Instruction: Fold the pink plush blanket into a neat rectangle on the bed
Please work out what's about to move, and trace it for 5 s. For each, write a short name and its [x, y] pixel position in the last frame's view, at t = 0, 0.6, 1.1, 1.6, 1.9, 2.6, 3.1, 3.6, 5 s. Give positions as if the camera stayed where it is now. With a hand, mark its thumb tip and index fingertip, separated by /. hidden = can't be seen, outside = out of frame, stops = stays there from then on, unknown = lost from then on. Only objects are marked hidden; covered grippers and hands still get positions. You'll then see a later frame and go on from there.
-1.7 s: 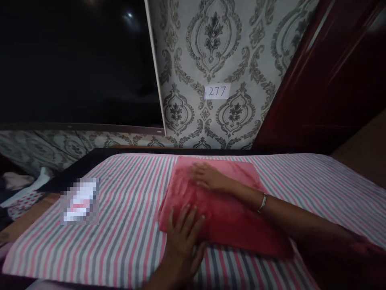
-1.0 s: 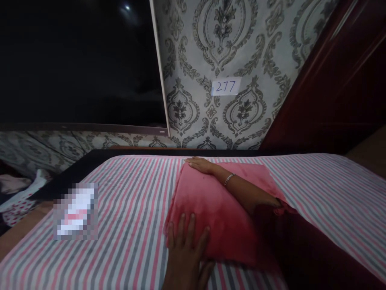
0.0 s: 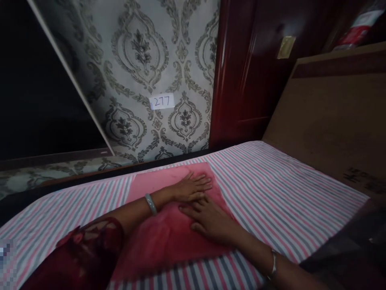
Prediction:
pink plush blanket: [175, 213] [175, 213] [175, 213] [177, 211] [178, 209] [178, 217] [177, 222] [174, 221] [174, 221]
left hand: [206, 195]/[214, 186] [203, 176]/[207, 167] [183, 172]/[176, 174] [148, 177]/[143, 181] [147, 179]/[141, 180] [110, 249]/[116, 240] [126, 239]/[135, 217] [155, 240]/[147, 216] [172, 235]/[169, 211]
right hand: [189, 228]/[179, 209] [190, 229]/[180, 205] [200, 204]/[193, 191] [202, 168]/[205, 171] [199, 170]/[203, 174] [241, 219]/[238, 222] [220, 227]/[213, 205] [201, 230]/[198, 208] [184, 240]/[184, 212]

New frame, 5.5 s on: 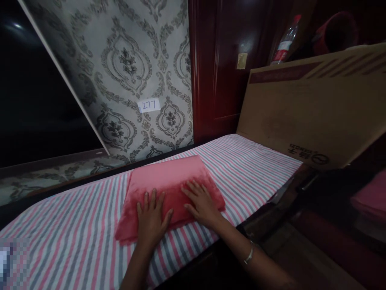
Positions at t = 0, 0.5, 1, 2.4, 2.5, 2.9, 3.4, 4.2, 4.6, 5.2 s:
left hand: [166, 208]/[162, 194] [129, 208]/[124, 216] [124, 210]/[124, 218] [127, 222]/[125, 221] [123, 219]/[122, 220] [152, 195]/[147, 183] [144, 189]/[140, 181] [146, 179]/[139, 174] [137, 180]/[130, 181] [139, 189]/[124, 182]
right hand: [186, 204]/[182, 189] [215, 188]/[212, 188] [213, 192]/[211, 190] [218, 196]/[215, 196] [219, 194]/[215, 192] [184, 201]/[181, 182] [186, 189]/[184, 179] [192, 175]/[194, 165] unknown

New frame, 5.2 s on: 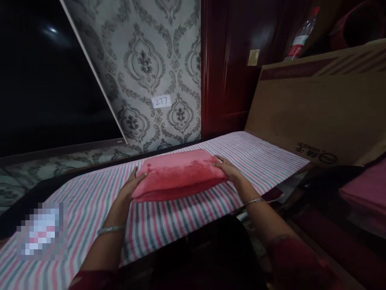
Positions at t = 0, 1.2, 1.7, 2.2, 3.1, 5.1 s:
pink plush blanket: [178, 173] [185, 186] [188, 178] [192, 174] [192, 174] [190, 179]
left hand: [151, 171]/[139, 166] [168, 167]/[164, 168] [173, 153]/[169, 157] [174, 163]/[171, 167] [172, 162]/[165, 159] [173, 168]/[169, 158]
right hand: [213, 164]/[214, 155] [211, 190]/[213, 187] [214, 169]/[216, 164] [216, 166]/[216, 165] [214, 167]/[216, 165] [211, 161]/[212, 157]

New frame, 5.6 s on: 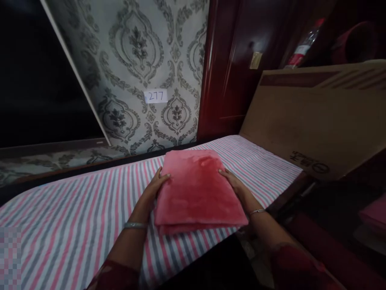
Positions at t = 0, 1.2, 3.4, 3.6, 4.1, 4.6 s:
pink plush blanket: [196, 189] [176, 197] [168, 193] stops
left hand: [172, 172]/[161, 168] [128, 232]/[138, 224] [134, 217]/[123, 200] [122, 210]/[107, 201] [150, 160]/[140, 153] [148, 170]/[140, 166]
right hand: [217, 171]/[214, 169] [214, 212]/[209, 194] [207, 193]/[207, 181] [211, 187]/[211, 177] [178, 155]/[178, 151] [179, 163]/[180, 159]

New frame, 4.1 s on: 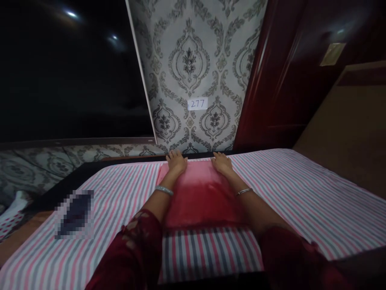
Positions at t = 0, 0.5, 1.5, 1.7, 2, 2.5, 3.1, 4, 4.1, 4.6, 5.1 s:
left hand: [186, 159]/[177, 151] [182, 167]/[176, 163] [195, 184]/[194, 173] [196, 183]/[194, 172] [181, 181]/[176, 172] [179, 183]/[173, 174] [198, 214]/[194, 193] [175, 181]/[179, 174] [179, 176]/[182, 169] [179, 176]/[179, 167] [197, 171]/[198, 163]
right hand: [212, 158]/[212, 155] [211, 167]/[212, 163] [203, 180]/[200, 172] [203, 180]/[200, 171] [215, 181]/[215, 172] [219, 183]/[219, 173] [210, 206]/[209, 191] [189, 206]/[183, 196] [176, 214]/[169, 202] [173, 218]/[167, 204] [202, 201]/[198, 191]

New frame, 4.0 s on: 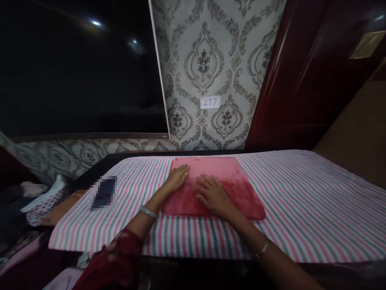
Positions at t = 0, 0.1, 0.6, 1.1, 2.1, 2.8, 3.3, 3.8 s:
left hand: [186, 172]/[189, 167] [189, 169]/[192, 163] [189, 169]/[189, 161] [206, 165]/[207, 158] [232, 168]/[235, 159] [209, 170]/[213, 163] [206, 167]/[207, 159] [189, 168]/[189, 160]
right hand: [197, 195]/[192, 186] [186, 200]/[180, 190] [183, 204]/[178, 192] [210, 191]/[206, 183] [217, 196]/[218, 182] [197, 203]/[195, 187] [203, 196]/[201, 181] [224, 194]/[226, 180]

